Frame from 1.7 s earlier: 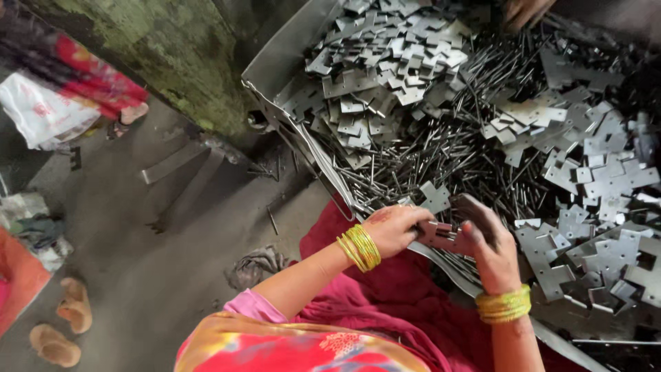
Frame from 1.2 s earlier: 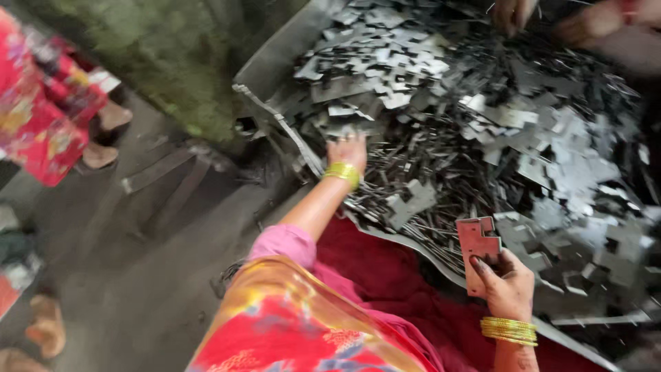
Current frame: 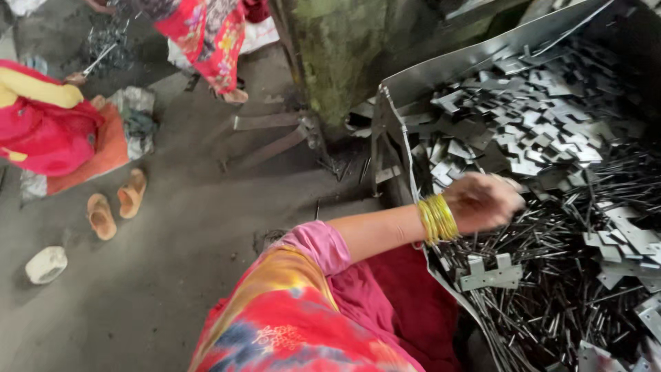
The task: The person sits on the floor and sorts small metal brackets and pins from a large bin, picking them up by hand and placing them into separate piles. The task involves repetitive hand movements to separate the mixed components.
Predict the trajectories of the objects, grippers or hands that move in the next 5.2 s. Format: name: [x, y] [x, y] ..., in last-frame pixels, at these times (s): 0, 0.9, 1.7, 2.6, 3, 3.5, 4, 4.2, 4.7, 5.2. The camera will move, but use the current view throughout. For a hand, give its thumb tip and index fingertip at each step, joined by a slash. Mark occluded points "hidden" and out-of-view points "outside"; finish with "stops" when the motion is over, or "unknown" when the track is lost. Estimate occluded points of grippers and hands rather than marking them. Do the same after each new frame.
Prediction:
steel hinge: hidden [533, 241] outside [534, 306] [494, 305] outside hidden hidden hidden hidden
steel hinge: hidden hidden hidden hidden hidden hidden hidden [503, 327] [543, 227] [658, 329]
left hand: [495, 198]/[490, 203] [455, 216]/[459, 212] [476, 259]/[478, 251] [512, 312]/[510, 294] [487, 290]/[497, 282] [439, 173]/[427, 164] [476, 234]/[480, 226] [502, 308]/[520, 310] [457, 237]/[471, 227] [480, 254]/[477, 252]

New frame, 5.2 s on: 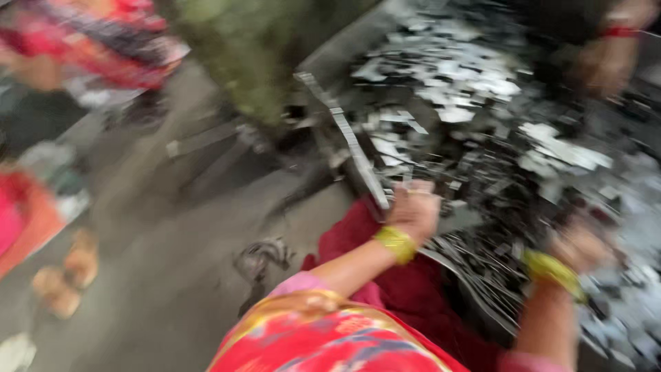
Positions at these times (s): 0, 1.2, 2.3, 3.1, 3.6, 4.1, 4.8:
steel hinge: [589, 222] [518, 273] [488, 243] outside hidden hidden hidden
steel hinge: hidden hidden hidden hidden [490, 274] [523, 217] [618, 241]
left hand: [433, 206]/[430, 205] [448, 220]/[454, 219] [463, 244]/[468, 231] [414, 150]/[408, 148] [483, 250]/[488, 229] [391, 213]/[396, 209] [524, 266]/[526, 267]
right hand: [524, 183]/[525, 184] [537, 257]/[524, 253] [500, 244]/[527, 233] outside [517, 306]/[537, 273] [538, 229]/[537, 231] [602, 233]/[597, 235]

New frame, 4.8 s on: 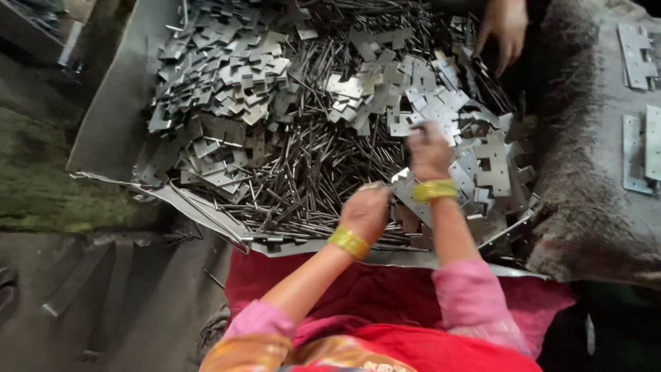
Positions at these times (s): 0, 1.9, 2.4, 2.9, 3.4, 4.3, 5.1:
steel hinge: [432, 132] [404, 226] [640, 137] hidden hidden hidden hidden
steel hinge: hidden hidden hidden [387, 143] [463, 168] [375, 227] [543, 171]
left hand: [386, 198]/[390, 196] [252, 133]/[252, 139] [291, 157]/[297, 153] [318, 256]/[315, 230] [381, 192]/[382, 179] [363, 198]/[351, 177] [246, 154]/[240, 155]
right hand: [418, 135]/[419, 137] [408, 233]/[414, 222] [616, 144]/[640, 146] [379, 153]/[383, 148] [450, 172]/[457, 168] [386, 200]/[374, 196] [546, 192]/[569, 193]

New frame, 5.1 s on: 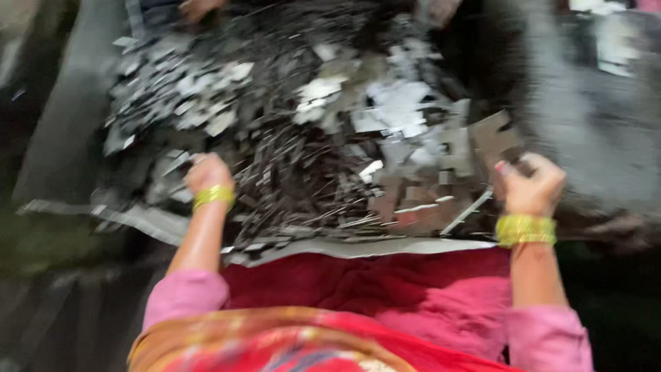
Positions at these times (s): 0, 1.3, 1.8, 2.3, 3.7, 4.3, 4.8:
steel hinge: hidden [307, 173] [488, 190] [381, 208] [589, 121] hidden hidden
steel hinge: hidden hidden hidden hidden hidden [301, 197] [346, 137]
left hand: [213, 165]/[207, 167] [224, 198]/[234, 194] [387, 193]/[372, 171] [349, 182]/[344, 166] [228, 201]/[215, 191] [277, 190]/[280, 176] [274, 206]/[278, 200]
right hand: [500, 167]/[520, 165] [318, 164]/[319, 166] [499, 171]/[493, 168] [381, 191]/[370, 186] [591, 135]/[632, 130] [302, 205]/[292, 177] [345, 147]/[354, 146]

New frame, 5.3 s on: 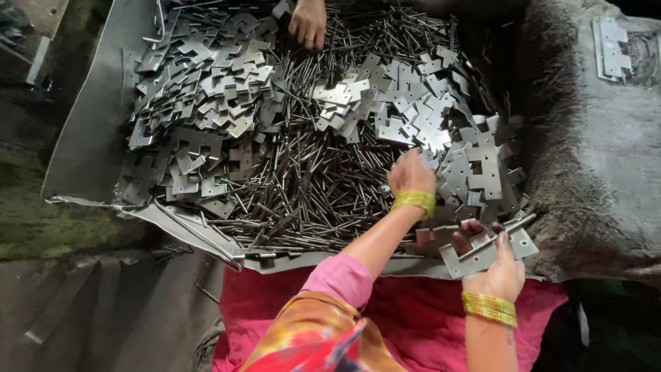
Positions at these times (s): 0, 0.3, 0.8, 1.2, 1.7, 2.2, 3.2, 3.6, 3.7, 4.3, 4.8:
steel hinge: [489, 249] [468, 248] [429, 233] [404, 223] [395, 219] [387, 221] [327, 216] [426, 209] [499, 201] hidden hidden
steel hinge: hidden hidden hidden hidden hidden hidden hidden hidden hidden [365, 235] [367, 151]
notched steel hinge leaf: hidden hidden [351, 188] [350, 195] [346, 132] [350, 123] hidden hidden hidden hidden hidden
left hand: [427, 168]/[417, 152] [363, 166]/[362, 153] [328, 189]/[328, 187] [339, 219]/[338, 207] [340, 154]/[333, 149] [339, 154]/[336, 148] [315, 232]/[315, 221] [211, 155]/[212, 161] [204, 162]/[205, 167] [349, 235]/[352, 232] [277, 231]/[287, 228]
right hand: [502, 230]/[492, 223] [484, 228]/[467, 219] [449, 211]/[432, 207] [407, 204]/[400, 200] [408, 199]/[394, 198] [401, 201]/[383, 198] [332, 226]/[336, 195] [431, 216]/[436, 210] [500, 203]/[514, 197] [394, 260]/[389, 219] [367, 159]/[376, 158]

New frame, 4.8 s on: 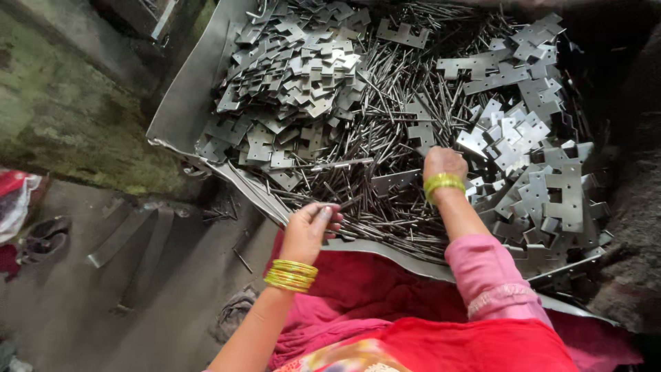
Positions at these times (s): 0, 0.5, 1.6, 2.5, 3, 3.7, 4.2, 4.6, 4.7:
steel hinge: [429, 153] [504, 219] [407, 206] outside hidden hidden hidden hidden hidden
steel hinge: hidden hidden hidden hidden [503, 163] [620, 197] [478, 245] [492, 255] [465, 248]
left hand: [331, 209]/[340, 208] [385, 176]/[383, 175] [394, 216]/[395, 207] [407, 198]/[419, 195] [354, 215]/[355, 206] [450, 157]/[446, 145] [420, 178]/[409, 152] [386, 177]/[378, 173] [392, 200]/[388, 190]
right hand: [427, 160]/[436, 162] [513, 191]/[509, 194] [409, 213]/[424, 185] outside [477, 170]/[482, 146] [576, 198]/[588, 196] [483, 231]/[475, 221] [489, 245]/[488, 230] [466, 237]/[465, 222]

